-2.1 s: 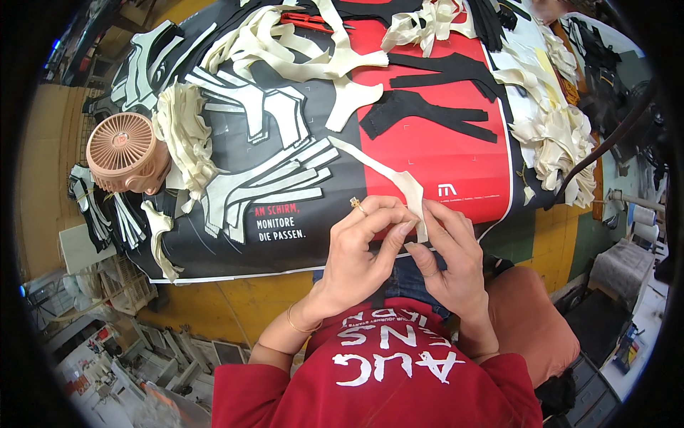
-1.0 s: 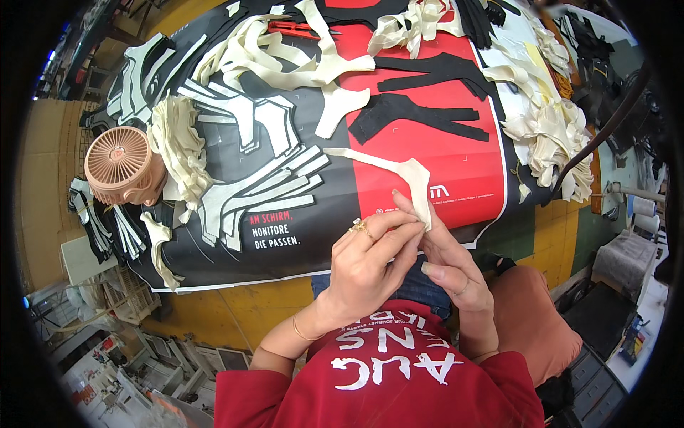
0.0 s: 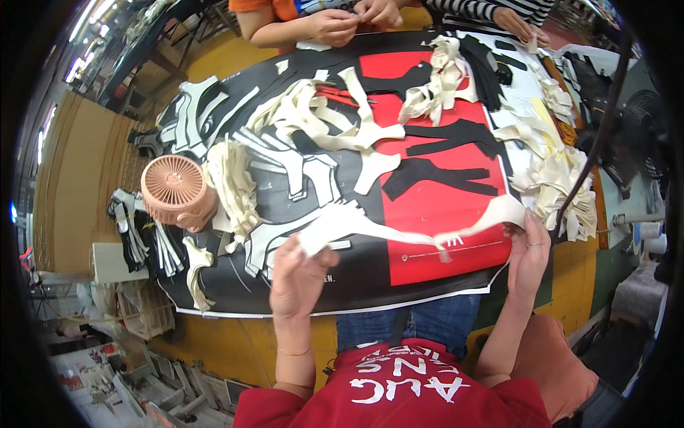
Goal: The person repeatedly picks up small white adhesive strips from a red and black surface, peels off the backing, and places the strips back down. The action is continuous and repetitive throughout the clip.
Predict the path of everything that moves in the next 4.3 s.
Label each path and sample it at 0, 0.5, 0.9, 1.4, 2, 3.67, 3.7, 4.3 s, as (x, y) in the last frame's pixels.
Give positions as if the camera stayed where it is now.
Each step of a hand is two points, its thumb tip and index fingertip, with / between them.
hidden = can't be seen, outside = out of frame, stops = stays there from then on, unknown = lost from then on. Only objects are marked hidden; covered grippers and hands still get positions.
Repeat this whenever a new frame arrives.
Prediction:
white Y-shaped adhesive strip: (500, 211) (481, 225) (439, 249) (464, 242) (496, 242) (435, 223) stops
cream backing paper: (342, 221) (259, 149) hidden hidden hidden hidden hidden hidden
black Y-shaped fabric piece: (421, 173) (421, 173) (421, 173) (421, 173) (446, 187) (432, 212) stops
left hand: (292, 252)/(311, 233) (254, 202)/(228, 182) (447, 278)/(438, 231) (418, 227)/(418, 204) (422, 209)/(417, 197) (413, 274)/(408, 251) (413, 274)/(408, 251) (413, 273)/(410, 244)
right hand: (529, 216)/(515, 209) (508, 229)/(493, 229) (453, 272)/(440, 260) (468, 252)/(468, 246) (500, 248)/(499, 241) (435, 226)/(437, 225) stops

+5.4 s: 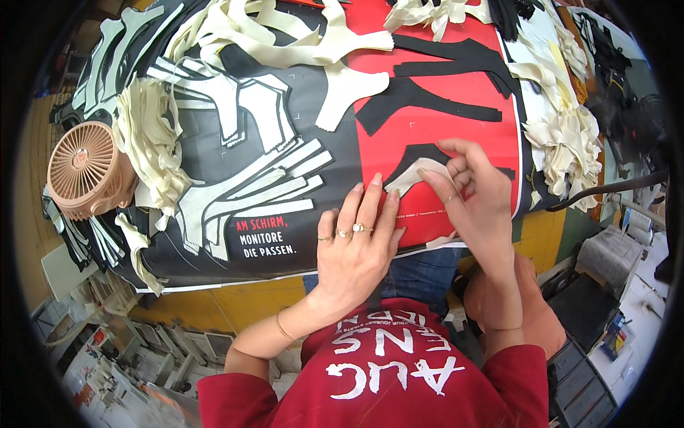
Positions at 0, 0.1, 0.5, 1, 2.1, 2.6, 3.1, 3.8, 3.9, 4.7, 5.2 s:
white Y-shaped adhesive strip: (423, 168) (418, 162) (414, 158) (410, 156) (407, 175) (395, 174) (391, 173) (389, 171) (387, 170) (385, 169) (379, 168)
black Y-shaped fabric piece: (418, 151) (414, 149) (411, 146) (409, 147) (418, 166) (411, 167) (403, 165) (398, 163) (396, 162) (391, 159) (385, 157)
left hand: (391, 229)/(389, 196) (391, 229)/(389, 196) (389, 229)/(388, 197) (388, 228)/(388, 193) (427, 238)/(416, 170) (419, 239)/(414, 174) (422, 241)/(404, 169) stops
right hand: (429, 171)/(440, 154) (425, 168)/(437, 151) (420, 163)/(439, 162) (416, 161)/(433, 156) (446, 182)/(448, 177) (461, 190)/(467, 183) (465, 183)/(469, 186) (462, 174)/(469, 177) (460, 176)/(468, 177) (479, 169)/(482, 182) (479, 175)/(492, 172)

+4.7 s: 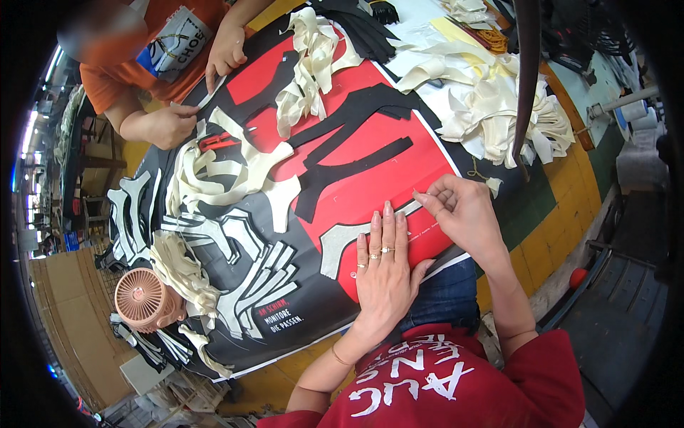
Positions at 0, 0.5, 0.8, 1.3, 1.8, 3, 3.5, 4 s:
white Y-shaped adhesive strip: (344, 235) (343, 235) (346, 234) (350, 233) (362, 241) (234, 287) stops
black Y-shaped fabric piece: (342, 227) (341, 225) (342, 226) (344, 227) (358, 232) (231, 278) stops
white Y-shaped adhesive strip: hidden hidden hidden hidden hidden (264, 311) (335, 292) (346, 248)
right hand: (421, 194)/(434, 201) (426, 198)/(439, 187) (452, 185)/(456, 167) (385, 224)/(381, 193) (368, 241)/(367, 221) (255, 300)/(259, 294) (334, 309)/(334, 288) (377, 296)/(360, 292)

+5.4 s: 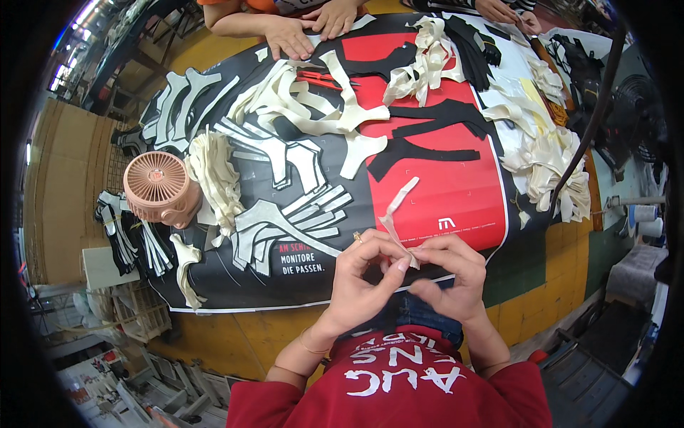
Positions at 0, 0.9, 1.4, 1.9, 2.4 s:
white Y-shaped adhesive strip: (393, 232) (399, 231) (412, 280) (409, 263) (406, 242)
cream backing paper: hidden hidden (470, 231) (561, 234) hidden
left hand: (405, 262)/(405, 256) (415, 257)/(414, 257) (400, 298)/(392, 297) (383, 309)/(376, 300) (400, 245)/(419, 241)
right hand: (409, 273)/(414, 252) (421, 259)/(419, 255) (509, 217)/(501, 218) (572, 248)/(567, 250) (421, 292)/(417, 268)

